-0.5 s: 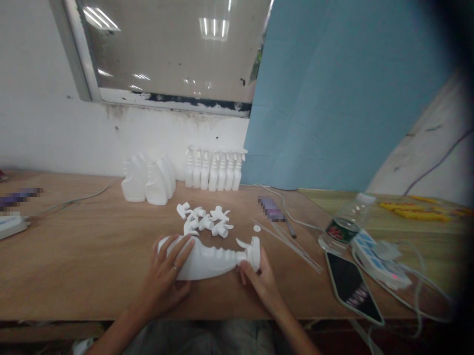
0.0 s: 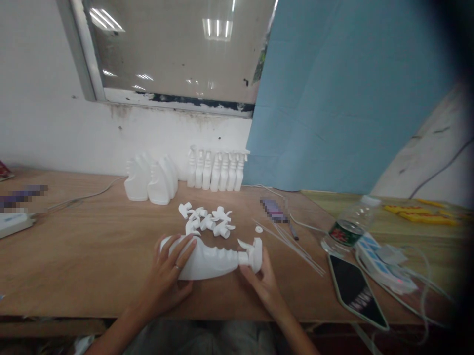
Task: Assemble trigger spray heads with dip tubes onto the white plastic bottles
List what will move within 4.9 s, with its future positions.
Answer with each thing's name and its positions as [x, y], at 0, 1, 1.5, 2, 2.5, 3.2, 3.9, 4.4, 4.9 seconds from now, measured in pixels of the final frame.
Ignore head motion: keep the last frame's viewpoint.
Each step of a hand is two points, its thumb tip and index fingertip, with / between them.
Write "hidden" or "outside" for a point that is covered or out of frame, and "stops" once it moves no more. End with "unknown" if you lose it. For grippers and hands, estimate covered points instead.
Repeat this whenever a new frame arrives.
white plastic bottle: [200, 260] [198, 263] [161, 274] [202, 268] [247, 227] [243, 187] stops
white trigger spray head: [254, 254] [252, 259] [226, 290] [269, 253] [324, 208] [251, 160] stops
white trigger spray head: [192, 227] [192, 227] [192, 227] [192, 227] [192, 227] [192, 227] [192, 227] [189, 239] [200, 262]
left hand: [186, 272]/[197, 243] [185, 272]/[195, 244] [202, 293]/[209, 276] [184, 282]/[186, 257] [209, 300]/[219, 279] [201, 283]/[206, 266] [194, 258]/[197, 237] [193, 257]/[197, 245] [195, 268]/[192, 270]
right hand: [243, 261]/[248, 244] [240, 261]/[245, 276] [211, 303]/[211, 282] [271, 269]/[260, 250] [248, 225]/[257, 220] [241, 182]/[246, 179] [258, 221]/[256, 221] [258, 228]/[256, 231] [258, 225]/[256, 229]

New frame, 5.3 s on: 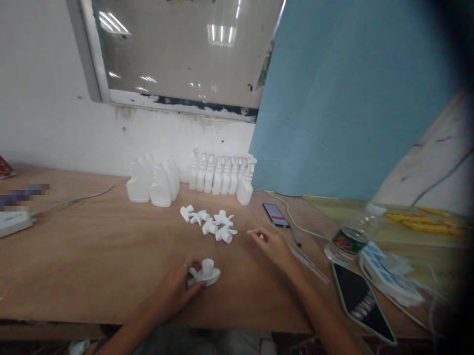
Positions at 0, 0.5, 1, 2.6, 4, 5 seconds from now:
left hand: [201, 280]/[201, 268] [201, 287]/[207, 269] [204, 290]/[216, 273] [206, 288]/[211, 269] stops
right hand: [251, 233]/[251, 238] [218, 283]/[207, 273] [216, 288]/[210, 277] unknown

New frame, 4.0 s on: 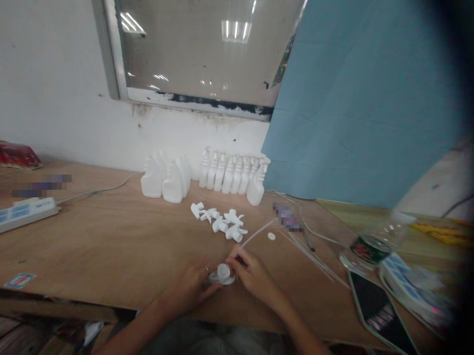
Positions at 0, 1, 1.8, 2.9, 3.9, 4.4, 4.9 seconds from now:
white plastic bottle: [173, 185] [173, 185] [179, 180] [188, 220] [190, 233] [207, 250] [218, 263]
white trigger spray head: [223, 274] [220, 275] [283, 258] [342, 258] [350, 268] [292, 259] [272, 264]
thin translucent dip tube: [254, 236] [253, 245] [246, 221] [269, 224] [275, 236] [259, 251] hidden
left hand: [218, 287]/[220, 269] [220, 286]/[222, 271] [195, 187]/[184, 177] [183, 231]/[181, 207] [182, 242]/[184, 219] [192, 261]/[204, 236] [202, 274]/[219, 250]
right hand: [228, 258]/[230, 267] [221, 267]/[223, 273] [273, 263]/[278, 246] [336, 262]/[330, 253] [342, 270]/[340, 260] [287, 264]/[285, 258] [266, 269]/[265, 254]

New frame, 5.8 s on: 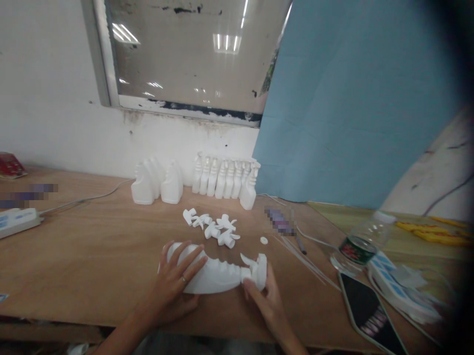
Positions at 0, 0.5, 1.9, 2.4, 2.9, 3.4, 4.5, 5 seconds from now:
white plastic bottle: [207, 273] [207, 272] [210, 267] [230, 265] [240, 199] [236, 191] stops
white trigger spray head: [258, 271] [257, 268] [274, 275] [306, 259] [255, 174] [243, 164] stops
left hand: [193, 286]/[207, 259] [192, 287]/[207, 259] [190, 276]/[198, 255] [194, 295]/[207, 289] [199, 285]/[205, 268] stops
right hand: [247, 274]/[253, 257] [246, 274]/[248, 261] [260, 284]/[253, 268] [229, 280]/[234, 283] [242, 202]/[246, 193] [236, 192]/[241, 189] unknown

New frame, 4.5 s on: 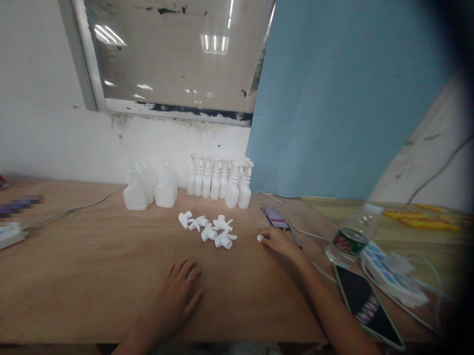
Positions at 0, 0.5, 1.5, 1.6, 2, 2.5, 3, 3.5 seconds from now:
white trigger spray head: [224, 240] [224, 240] [206, 297] [206, 297] [208, 297] [211, 297] [211, 295] [208, 286]
left hand: [199, 289]/[203, 272] [199, 289]/[203, 272] [203, 291]/[205, 267] [203, 291]/[205, 267] [206, 293]/[212, 283] [206, 296]/[212, 281] [206, 296]/[205, 272] [204, 295]/[205, 275]

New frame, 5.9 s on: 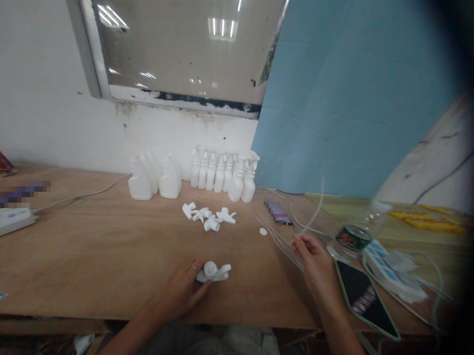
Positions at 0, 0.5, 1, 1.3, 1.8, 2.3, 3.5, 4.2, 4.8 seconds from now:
white trigger spray head: [213, 273] [212, 272] [211, 272] [211, 271] [208, 272] [213, 261] [284, 248] [296, 248] [277, 251]
white plastic bottle: [140, 182] [140, 182] [140, 182] [140, 182] [140, 182] [140, 182] [146, 180] [176, 215] [198, 243]
thin translucent dip tube: hidden [232, 226] [221, 223] [223, 224] [207, 224] [186, 225] [245, 234] [244, 224] [249, 245]
left hand: [207, 281]/[210, 265] [207, 280]/[209, 271] [208, 281]/[211, 268] [208, 280]/[211, 268] [208, 279]/[210, 269] [209, 267]/[210, 260] [155, 194]/[135, 184] [168, 227]/[157, 202] [175, 255]/[185, 227]

